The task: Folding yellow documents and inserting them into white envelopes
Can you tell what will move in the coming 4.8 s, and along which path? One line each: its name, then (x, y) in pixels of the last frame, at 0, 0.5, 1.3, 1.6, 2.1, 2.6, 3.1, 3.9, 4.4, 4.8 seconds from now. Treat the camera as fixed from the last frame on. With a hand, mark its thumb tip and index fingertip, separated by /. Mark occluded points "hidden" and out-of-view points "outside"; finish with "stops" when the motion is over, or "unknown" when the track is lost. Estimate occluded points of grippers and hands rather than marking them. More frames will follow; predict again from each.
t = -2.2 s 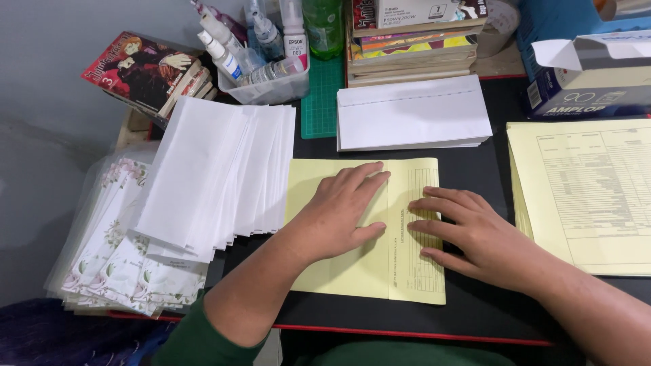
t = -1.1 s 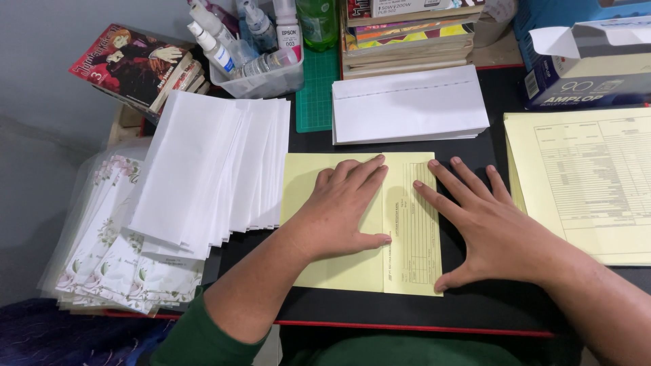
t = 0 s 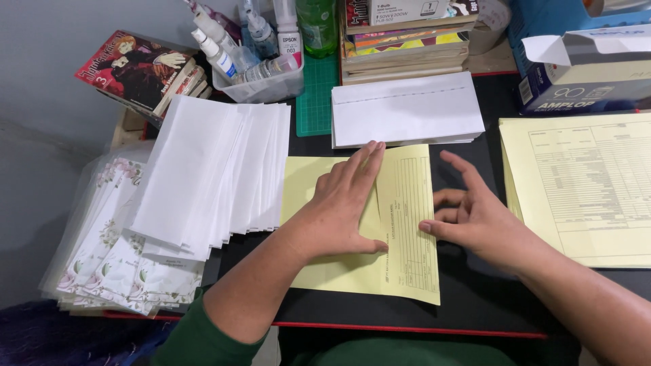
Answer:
yellow printed form: (363, 224) (411, 240) (408, 227) (394, 224) (391, 223) (392, 224) (392, 224) (393, 222) (460, 218) (402, 228)
left hand: (390, 252)/(382, 144) (186, 153)/(231, 94) (387, 243)/(391, 206) (394, 214)/(392, 170) (397, 245)/(400, 181) (392, 289)/(397, 170) (391, 300)/(407, 172) (394, 298)/(405, 165) (326, 142)/(342, 177) (372, 193)/(352, 193)
right hand: (426, 226)/(438, 156) (510, 230)/(507, 221) (443, 224)/(440, 201) (425, 234)/(415, 220) (421, 256)/(424, 185) (421, 267)/(427, 174) (420, 267)/(426, 170) (436, 219)/(446, 162) (477, 228)/(491, 202) (460, 235)/(441, 236)

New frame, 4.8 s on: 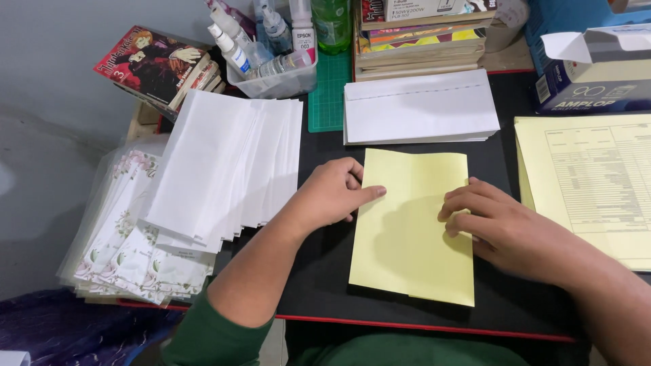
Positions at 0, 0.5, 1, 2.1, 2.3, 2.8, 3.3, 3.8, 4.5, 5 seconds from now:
yellow printed form: (414, 226) (422, 223) (439, 227) (440, 227) (440, 226) (441, 227) (443, 227) (446, 224) (458, 199) (537, 144)
left hand: (384, 189)/(364, 190) (406, 195)/(378, 187) (435, 241)/(431, 220) (433, 263)/(426, 169) (425, 288)/(430, 169) (426, 231)/(430, 159) (420, 300)/(435, 170) (430, 280)/(419, 149) (443, 210)/(447, 213) (382, 143)/(391, 126)
right hand: (472, 234)/(453, 235) (456, 238)/(448, 219) (468, 223)/(459, 210) (452, 250)/(442, 193) (452, 251)/(442, 192) (453, 250)/(442, 192) (451, 237)/(452, 172) (459, 215)/(475, 161) (501, 185)/(474, 170) (545, 156)/(557, 133)

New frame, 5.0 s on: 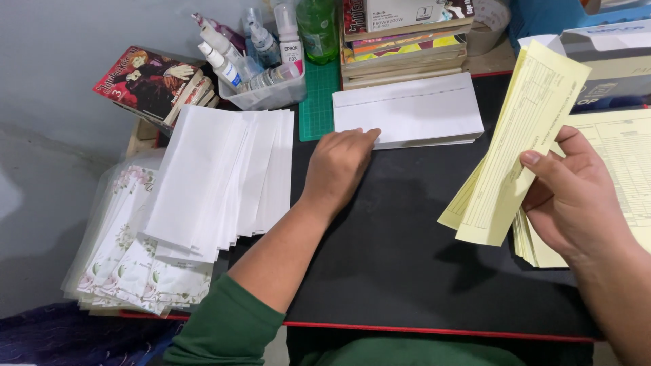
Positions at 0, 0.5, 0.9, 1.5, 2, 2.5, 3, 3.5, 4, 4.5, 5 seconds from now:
yellow printed form: (519, 145) (526, 142) (529, 144) (549, 135) (544, 131) (489, 158) (496, 134) (487, 132) (478, 132) (461, 151) (461, 167)
white envelope: (407, 109) (404, 113) (405, 116) (405, 217) (406, 216) (405, 242) (405, 238) (405, 239) (406, 241) (408, 244) (408, 237)
left hand: (371, 150)/(378, 134) (368, 133)/(376, 139) (361, 139)/(374, 148) (392, 259)/(386, 229) (371, 193)/(385, 177) (371, 201)/(393, 184) (406, 289)/(393, 223) (405, 285)/(394, 231) (398, 287)/(419, 215) (381, 287)/(430, 238) (382, 268)/(438, 235)
right hand: (527, 157)/(538, 134) (534, 150)/(542, 127) (538, 150)/(544, 126) (559, 148)/(561, 122) (520, 163)/(523, 127) (490, 181)/(480, 156) (490, 160)/(487, 134) (483, 167)/(484, 127) (480, 166)/(478, 128) (482, 183)/(472, 144) (484, 195)/(472, 166)

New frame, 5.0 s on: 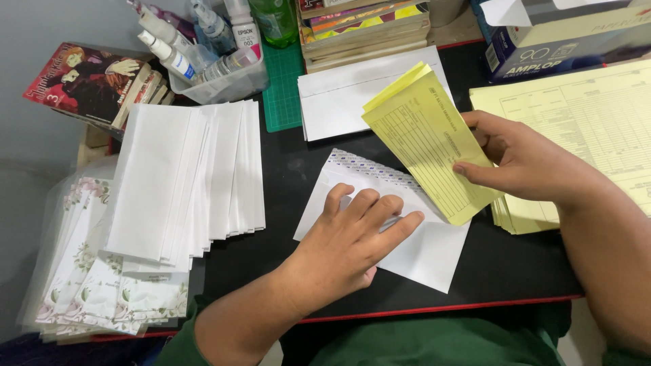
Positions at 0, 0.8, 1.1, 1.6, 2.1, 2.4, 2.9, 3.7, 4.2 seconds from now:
yellow printed form: (432, 143) (430, 153) (436, 167) (441, 166) (452, 137) (450, 142) (455, 155) (475, 165) (492, 163)
white envelope: (384, 222) (389, 219) (398, 220) (403, 207) (390, 167) (382, 170) (376, 174) (383, 191) (409, 200)
left hand: (362, 256)/(415, 217) (359, 238)/(417, 215) (362, 224)/(425, 208) (353, 223)/(404, 172) (359, 197)/(344, 203) (368, 174)/(382, 169) (366, 184)/(376, 164) (380, 216)/(385, 172) (394, 223)/(413, 185)
right hand: (457, 170)/(443, 141) (456, 179)/(438, 147) (447, 180)/(438, 170) (449, 190)/(438, 168) (459, 187)/(453, 116) (450, 177)/(445, 127) (464, 154)/(457, 134) (460, 180)/(462, 150) (460, 169)/(486, 162)

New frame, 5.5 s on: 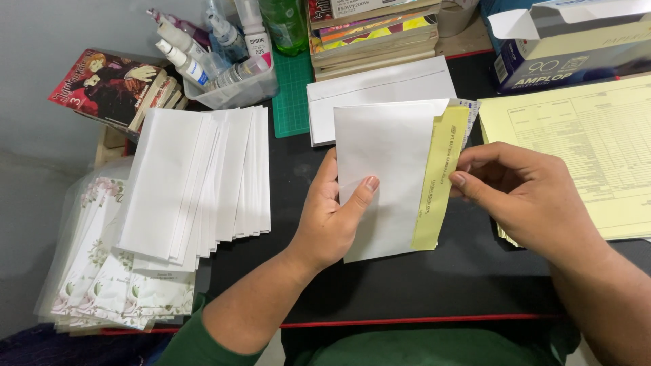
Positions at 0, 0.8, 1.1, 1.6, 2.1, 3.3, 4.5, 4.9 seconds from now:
white envelope: (387, 180) (385, 175) (396, 183) (384, 177) (398, 226) (392, 229) (398, 226) (404, 203)
left hand: (373, 179)/(371, 146) (379, 183)/(366, 139) (387, 189)/(378, 148) (378, 179)/(354, 140) (422, 235)/(402, 161) (419, 233)/(412, 163) (423, 288)/(411, 190) (392, 206)/(355, 132)
right hand: (455, 179)/(452, 170) (449, 183)/(452, 151) (434, 194)/(428, 163) (449, 182)/(459, 134) (443, 196)/(449, 136) (442, 212)/(436, 191) (434, 184)/(433, 146) (452, 174)/(453, 127)

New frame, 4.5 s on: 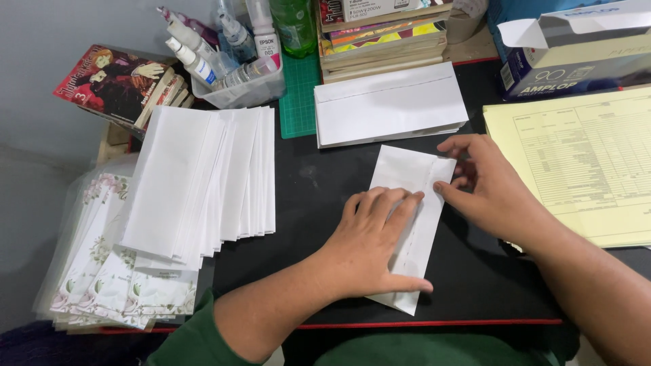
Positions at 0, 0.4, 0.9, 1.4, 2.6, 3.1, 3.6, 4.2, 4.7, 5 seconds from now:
white envelope: (404, 229) (409, 207) (437, 241) (360, 218) (170, 185) stops
yellow printed form: (595, 168) (595, 168) (595, 168) (595, 168) (595, 168) (595, 168) (611, 171) (505, 213) (419, 188) (411, 196)
left hand: (428, 291)/(418, 193) (400, 208)/(364, 134) (409, 249)/(377, 174) (359, 259)/(354, 196) (351, 202)/(338, 188) (368, 211)/(361, 193) (374, 214)/(368, 197) (418, 232)/(440, 228) (292, 151)/(280, 132) (283, 197)/(266, 122)
right hand: (439, 187)/(440, 150) (459, 178)/(460, 132) (444, 212)/(427, 185) (470, 178)/(440, 165) (494, 183)/(525, 165) (502, 204)/(512, 187) (512, 199)/(509, 184) (459, 277)/(450, 266) (546, 226)/(536, 159) (541, 163)/(552, 100)

